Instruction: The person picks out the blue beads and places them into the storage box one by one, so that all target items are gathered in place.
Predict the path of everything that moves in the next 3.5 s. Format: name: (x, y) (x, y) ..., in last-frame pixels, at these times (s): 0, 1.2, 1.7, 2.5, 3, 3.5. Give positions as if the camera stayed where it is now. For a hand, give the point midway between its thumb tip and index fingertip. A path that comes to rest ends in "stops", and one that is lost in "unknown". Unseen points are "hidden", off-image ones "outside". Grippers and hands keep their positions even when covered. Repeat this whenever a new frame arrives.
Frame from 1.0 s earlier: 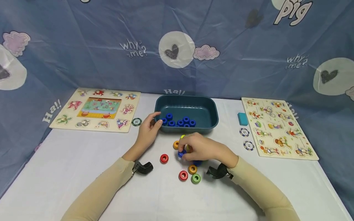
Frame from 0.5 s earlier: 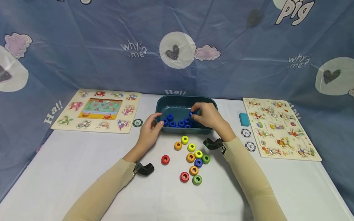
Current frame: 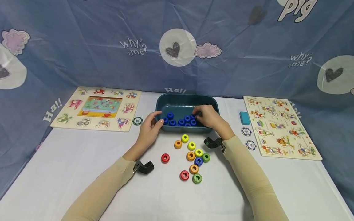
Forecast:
blue ring bead: (199, 161) (199, 161) (198, 162) (196, 162) (205, 132) (198, 119)
right hand: (191, 115) (197, 148) (196, 165) (194, 167) (201, 134) (193, 118)

